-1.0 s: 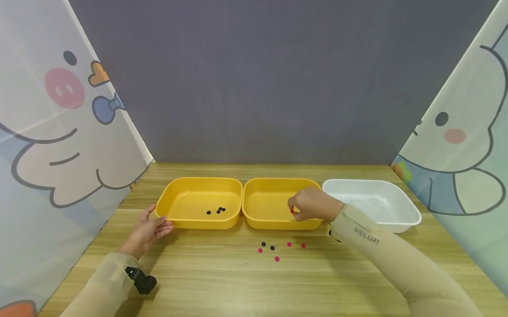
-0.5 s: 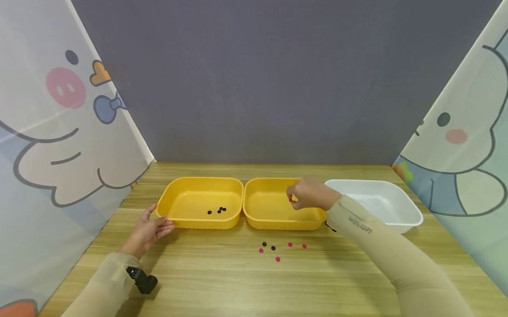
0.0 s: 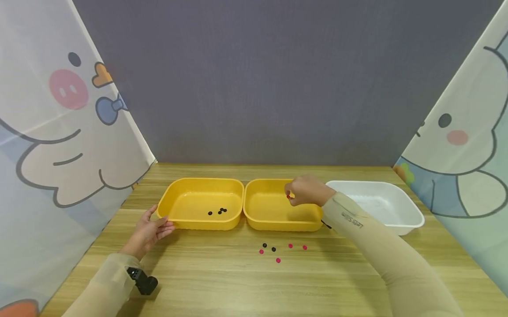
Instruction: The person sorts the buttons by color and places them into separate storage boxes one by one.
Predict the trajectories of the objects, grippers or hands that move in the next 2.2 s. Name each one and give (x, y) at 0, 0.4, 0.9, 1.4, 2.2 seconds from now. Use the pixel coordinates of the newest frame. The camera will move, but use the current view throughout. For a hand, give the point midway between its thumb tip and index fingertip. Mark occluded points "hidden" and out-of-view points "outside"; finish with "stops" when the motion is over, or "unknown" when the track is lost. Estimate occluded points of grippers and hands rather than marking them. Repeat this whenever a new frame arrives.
small pink button: (289, 196) (287, 193) (286, 192) (283, 192) (280, 207)

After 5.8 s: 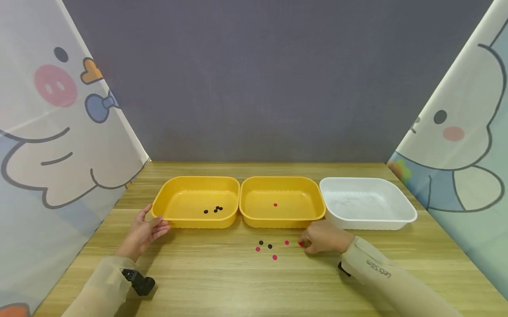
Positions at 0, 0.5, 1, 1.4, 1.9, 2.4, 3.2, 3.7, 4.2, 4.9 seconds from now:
small pink button: (302, 244) (302, 246) (301, 246) (301, 247) (301, 241) (300, 225) (293, 204) (291, 197) (289, 192) (290, 192)
right hand: (311, 253) (308, 254) (309, 254) (310, 253) (307, 246) (305, 230) (297, 208) (293, 202) (293, 198) (293, 197)

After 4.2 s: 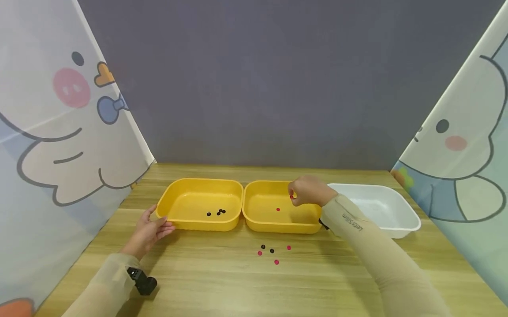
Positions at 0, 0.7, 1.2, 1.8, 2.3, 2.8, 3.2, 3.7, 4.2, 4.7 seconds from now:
small pink button: (291, 196) (292, 196) (292, 196) (284, 194) (283, 193) (282, 193) (284, 195) (284, 205) stops

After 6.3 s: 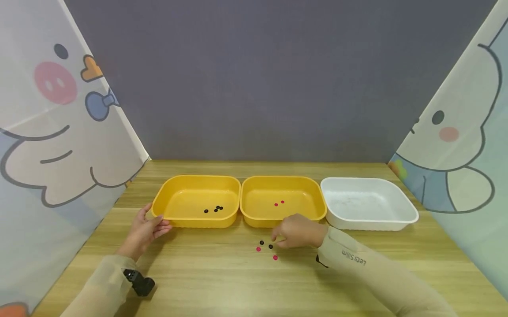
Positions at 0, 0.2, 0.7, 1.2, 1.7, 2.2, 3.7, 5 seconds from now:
small pink button: (275, 257) (275, 257) (275, 257) (275, 257) (275, 257) (275, 258) (276, 246) (279, 231)
right hand: (276, 248) (279, 254) (279, 265) (277, 266) (278, 264) (279, 263) (277, 253) (282, 238)

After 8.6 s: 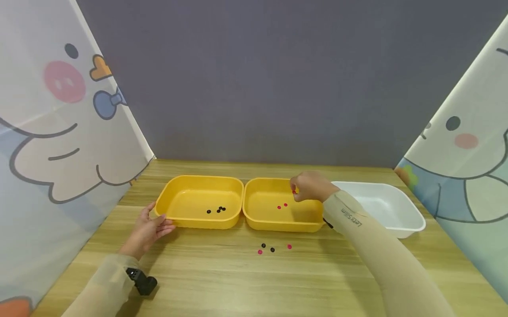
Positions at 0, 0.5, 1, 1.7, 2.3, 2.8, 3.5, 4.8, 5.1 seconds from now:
right hand: (296, 196) (295, 198) (293, 197) (290, 195) (292, 194) (295, 192) (296, 192) (294, 212) (293, 220)

